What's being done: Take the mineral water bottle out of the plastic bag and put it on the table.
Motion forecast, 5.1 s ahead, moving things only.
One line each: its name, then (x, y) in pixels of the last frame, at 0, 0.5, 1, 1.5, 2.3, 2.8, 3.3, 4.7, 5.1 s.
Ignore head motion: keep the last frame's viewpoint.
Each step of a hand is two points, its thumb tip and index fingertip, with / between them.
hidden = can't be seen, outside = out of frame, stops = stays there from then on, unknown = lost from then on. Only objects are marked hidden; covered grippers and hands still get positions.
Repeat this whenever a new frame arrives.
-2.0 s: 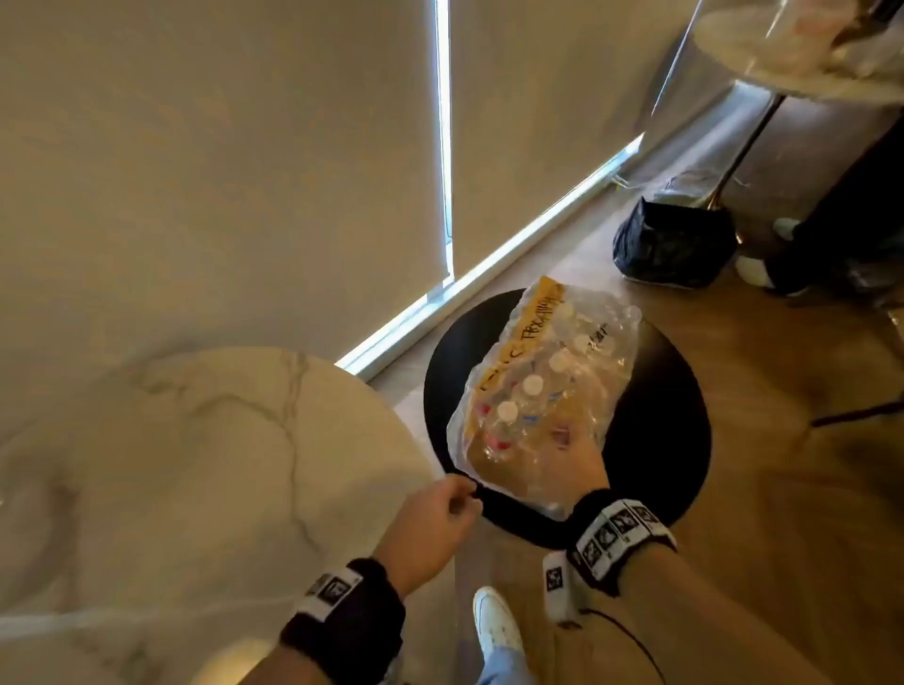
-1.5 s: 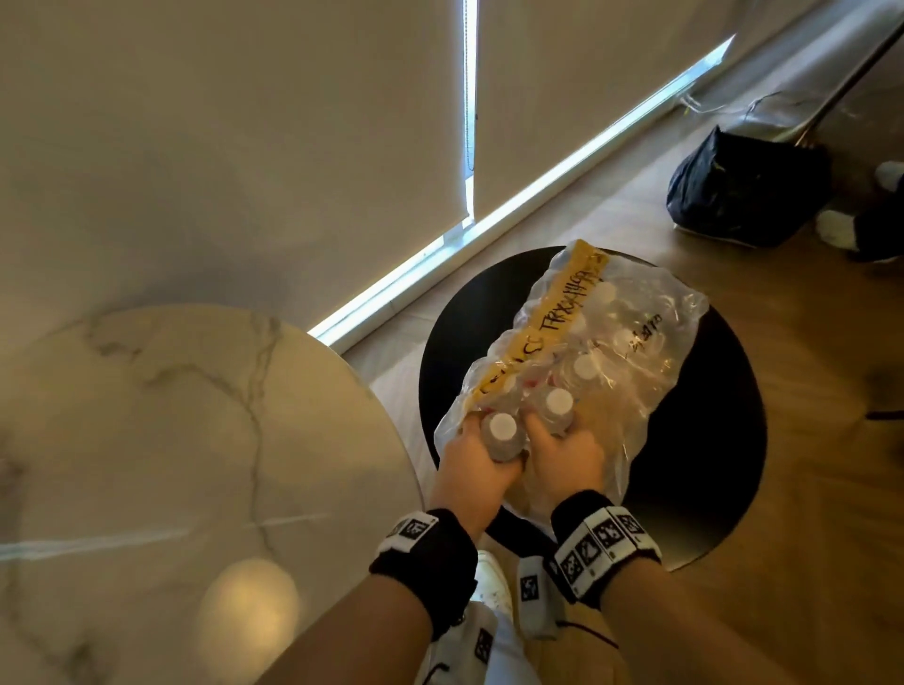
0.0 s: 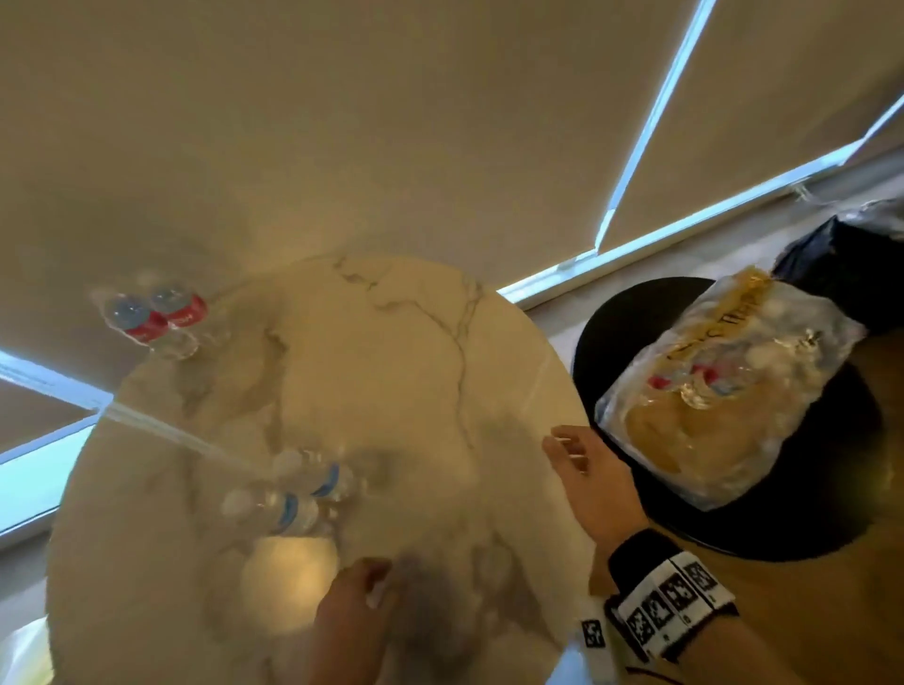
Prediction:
small water bottle: hidden (644, 385) (661, 410) (402, 539) (290, 558) stops
small water bottle: hidden (734, 371) (741, 394) (454, 524) (337, 543) (337, 543) (337, 543) (337, 543) hidden
small water bottle: hidden hidden hidden hidden hidden (700, 370) (707, 376) (318, 618) hidden
small water bottle: hidden hidden hidden hidden hidden (745, 369) (736, 383) (373, 591) hidden
left hand: (407, 575)/(400, 574) (699, 394)/(688, 373) (715, 416)/(688, 377) (434, 569)/(410, 542) (415, 618)/(395, 598) (740, 389)/(721, 371) (732, 378)/(720, 352) (381, 670)/outside (673, 474)/(655, 487)
right hand: (546, 443)/(548, 439) (713, 371)/(722, 376) (713, 406)/(726, 392) (435, 565)/(448, 513) (542, 490)/(552, 492) (733, 378)/(736, 382) (718, 395)/(730, 384) (446, 596)/(454, 554) (710, 392)/(704, 397)

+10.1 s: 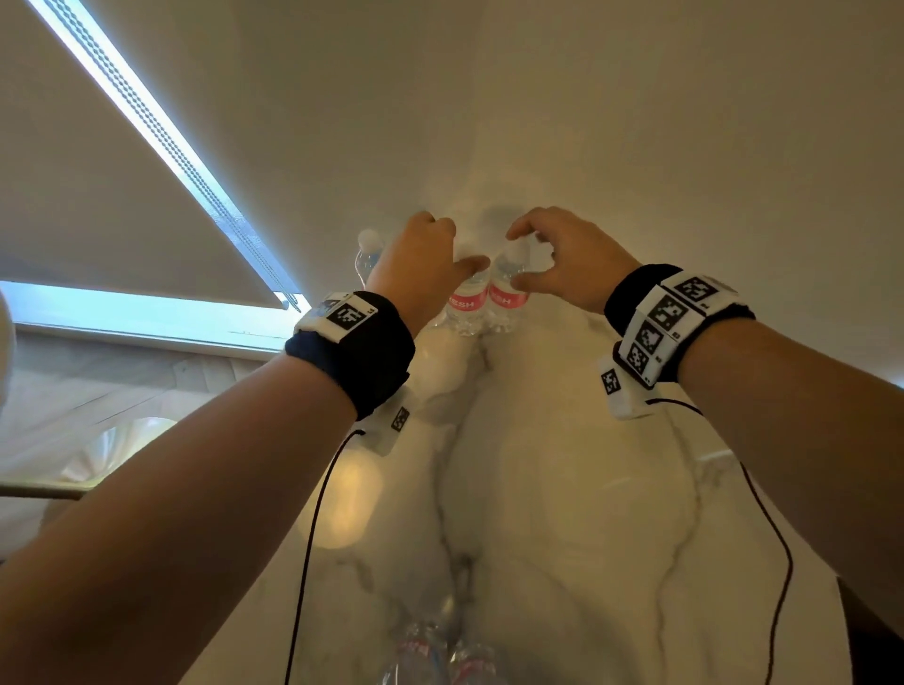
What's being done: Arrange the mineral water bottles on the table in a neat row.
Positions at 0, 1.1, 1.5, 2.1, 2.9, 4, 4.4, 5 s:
small water bottle: (468, 297) (468, 275) stops
small water bottle: (420, 657) (394, 457) (379, 326) (381, 324) (366, 297) stops
small water bottle: (476, 665) (483, 450) (424, 332) (406, 326) (414, 346) stops
small water bottle: outside outside hidden hidden outside (464, 332) (463, 339) (479, 390)
small water bottle: outside outside hidden hidden outside (506, 329) (502, 335) (532, 392)
left hand: (485, 259)/(447, 242) (390, 447)/(385, 421) (382, 277)/(345, 295) (390, 281)/(337, 291) outside (478, 303)/(470, 290) (479, 315)/(459, 268) outside
right hand: (514, 283)/(512, 241) (480, 459)/(463, 427) (443, 310)/(415, 304) (401, 317)/(382, 289) outside (523, 310)/(511, 292) (518, 328)/(517, 279) outside

